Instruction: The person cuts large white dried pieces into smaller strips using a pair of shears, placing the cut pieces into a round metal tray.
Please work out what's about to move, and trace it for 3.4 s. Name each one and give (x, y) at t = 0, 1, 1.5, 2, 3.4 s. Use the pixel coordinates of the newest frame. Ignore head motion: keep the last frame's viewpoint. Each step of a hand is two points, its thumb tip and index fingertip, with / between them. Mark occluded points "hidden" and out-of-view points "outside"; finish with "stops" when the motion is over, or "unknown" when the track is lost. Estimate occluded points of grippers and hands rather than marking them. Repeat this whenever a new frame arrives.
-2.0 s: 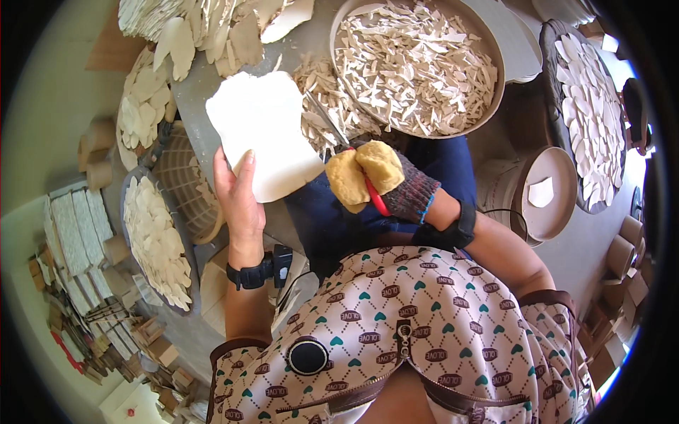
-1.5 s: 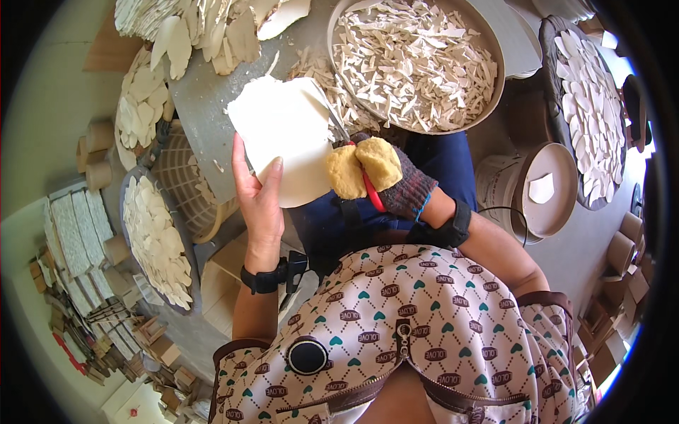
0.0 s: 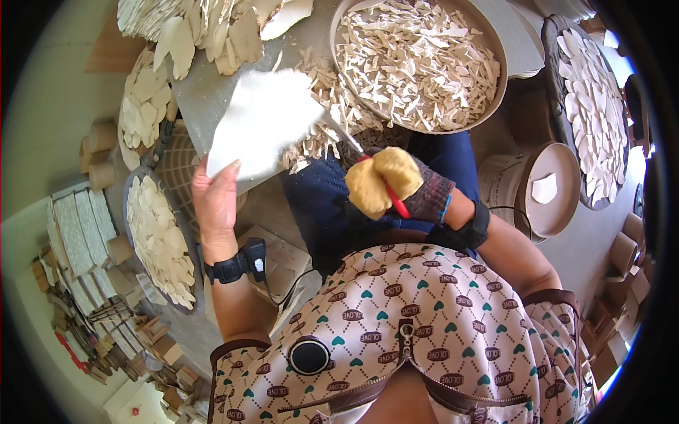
red-handled shears with yellow padding: (363, 157) (372, 140) (367, 132) (363, 142) (361, 159)
large oblong white slice: (263, 122) (251, 117) (289, 138) (276, 135) hidden
left hand: (233, 164)/(226, 145) (217, 155)/(208, 138) (257, 163)/(242, 139) (250, 156)/(220, 133) (250, 67)/(255, 63)
right hand: (370, 187)/(362, 181) (375, 164)/(363, 164) (359, 164)/(351, 148) (360, 166)/(350, 163) (369, 185)/(364, 170)

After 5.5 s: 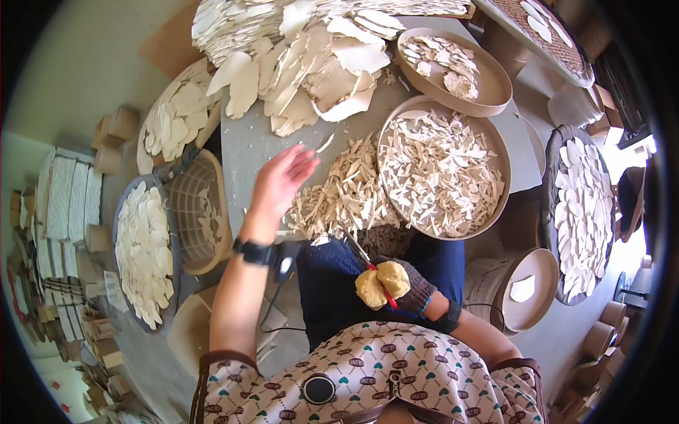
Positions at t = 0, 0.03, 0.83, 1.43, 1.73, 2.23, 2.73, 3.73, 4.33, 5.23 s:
red-handled shears with yellow padding: (370, 266) (372, 264) (370, 260) (374, 266) (381, 264) (361, 244) (360, 238) stops
jagged white slice: (330, 83) (330, 83) (249, 189) hidden hidden hidden hidden hidden hidden hidden
small white slice: hidden hidden (364, 123) (364, 123) (361, 137) (338, 214) (331, 216) (332, 213) (335, 207) (328, 206)
left hand: (278, 161)/(289, 155) (294, 144)/(307, 142) (232, 225)/(234, 219) (321, 142)/(322, 136) (337, 134)/(338, 138) (332, 214)/(321, 195) (329, 214)/(327, 195) (327, 212)/(322, 197) (326, 206)/(321, 188) (321, 205)/(310, 189)
right hand: (373, 289)/(370, 279) (374, 288)/(371, 278) (376, 283)/(372, 274) (379, 294)/(373, 277) (382, 287)/(378, 273) (368, 260)/(358, 254) (356, 257)/(349, 254) (354, 268)/(351, 258) (355, 275)/(352, 255) (352, 272)/(346, 252)

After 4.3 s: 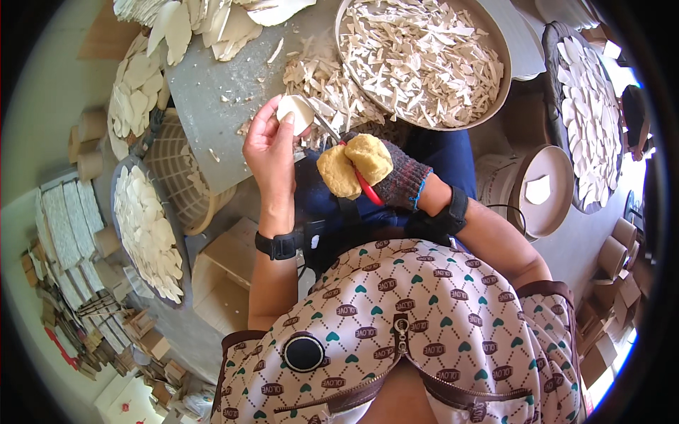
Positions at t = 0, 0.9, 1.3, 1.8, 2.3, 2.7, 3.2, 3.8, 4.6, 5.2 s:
red-handled shears with yellow padding: (341, 142) (334, 141) (335, 144) (339, 155) (343, 189) (345, 171) (332, 194) (355, 175) (359, 146) (355, 132)
small white slice: (295, 113) (285, 115) (289, 115) (220, 142) (291, 68) (226, 222) hidden hidden hidden hidden
large rounded white slice: (281, 10) (281, 10) (281, 10) (281, 10) (281, 10) (281, 10) (281, 10) (280, 8) (198, 90) (284, 125)
left hand: (287, 116)/(278, 99) (281, 117)/(266, 104) (287, 115)/(276, 96) (212, 143)/(207, 133) (290, 76)/(291, 61) (224, 224)/(226, 217) (178, 198)/(182, 185) (271, 27)/(278, 27) (196, 132)/(197, 121) (283, 168)/(248, 144)
right hand: (343, 189)/(334, 166) (337, 187)/(327, 164) (336, 183)/(329, 167) (343, 186)/(339, 179) (349, 209)/(340, 195) (352, 179)/(342, 182) (346, 214)/(333, 205) (364, 191)/(357, 185) (370, 160)/(357, 160) (350, 180)/(344, 157)

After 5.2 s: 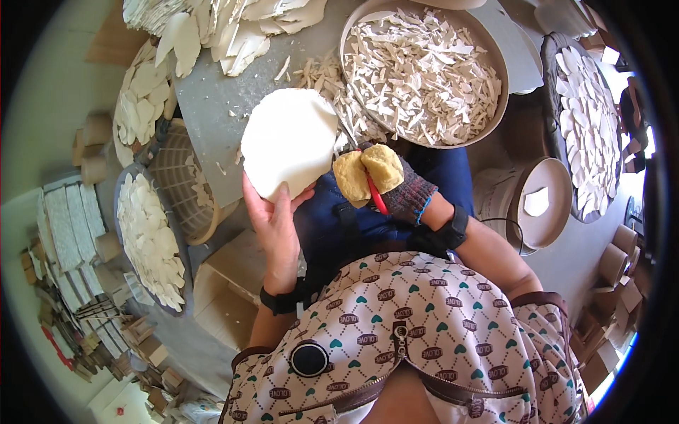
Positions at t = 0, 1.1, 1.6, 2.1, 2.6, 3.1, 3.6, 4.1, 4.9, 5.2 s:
red-handled shears with yellow padding: (356, 149) (348, 154) (348, 150) (354, 157) (363, 146) (371, 148) (358, 154) (353, 147) (346, 156) (349, 153)
large rounded white slice: (290, 143) (290, 147) (287, 128) (219, 130) (296, 105) (307, 113) (292, 124) (296, 139) (270, 137) (276, 144)
left hand: (288, 184)/(254, 160) (269, 174)/(243, 140) (283, 149)/(245, 110) (205, 146)/(213, 137) (302, 144)/(291, 125) (311, 148)/(300, 131) (296, 159)/(288, 142) (296, 171)/(290, 154) (264, 166)/(223, 151) (266, 169)/(230, 146)
right hand: (352, 196)/(346, 173) (347, 194)/(341, 180) (357, 194)/(341, 167) (367, 174)/(353, 169) (362, 176)/(351, 162) (365, 192)/(359, 171) (352, 183)/(344, 175) (344, 190)/(343, 167) (343, 207)/(339, 180) (346, 186)/(339, 175)

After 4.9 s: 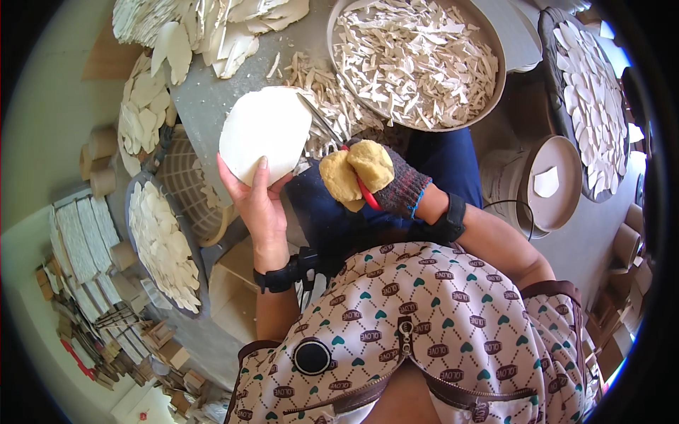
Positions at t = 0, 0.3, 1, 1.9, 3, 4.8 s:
red-handled shears with yellow padding: (344, 147) (347, 144) (346, 155) (352, 142) (354, 148) outside
large rounded white slice: (265, 135) (272, 141) (269, 135) (273, 143) (295, 153) hidden
left hand: (263, 163)/(223, 152) (265, 166)/(230, 147) (261, 152)/(231, 142) (267, 158)/(233, 138) (285, 158)/(258, 121) (290, 146)/(297, 135)
right hand: (344, 198)/(339, 172) (346, 178)/(339, 167) (348, 199)/(342, 183) (356, 169)/(342, 165) (360, 189)/(353, 172) outside

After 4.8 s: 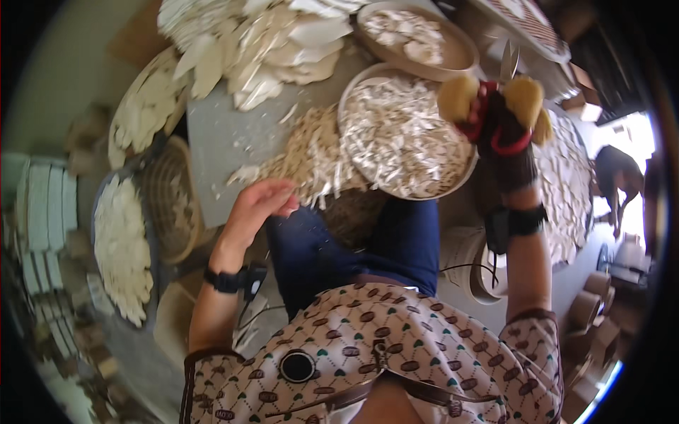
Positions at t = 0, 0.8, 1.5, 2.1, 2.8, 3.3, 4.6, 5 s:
red-handled shears with yellow padding: (501, 90) (341, 227) (329, 210) (335, 211) (339, 209) (337, 209) (326, 230) (338, 228)
narrow white offcut strip: (245, 174) (240, 181) (287, 175) (305, 169) (311, 175) (304, 172) hidden hidden
left hand: (283, 194)/(289, 187) (235, 185)/(230, 174) (287, 178)/(280, 164) (295, 168)/(289, 164) (302, 173)/(302, 166) (297, 169)/(299, 162) (290, 80)/(291, 82) (276, 67)/(280, 71)
right hand: (495, 95)/(484, 93) (347, 248)/(345, 235) (334, 227)/(322, 218) (330, 242)/(325, 230) (335, 248)/(329, 227) (336, 231)/(324, 226) (334, 256)/(328, 243) (339, 250)/(342, 246)

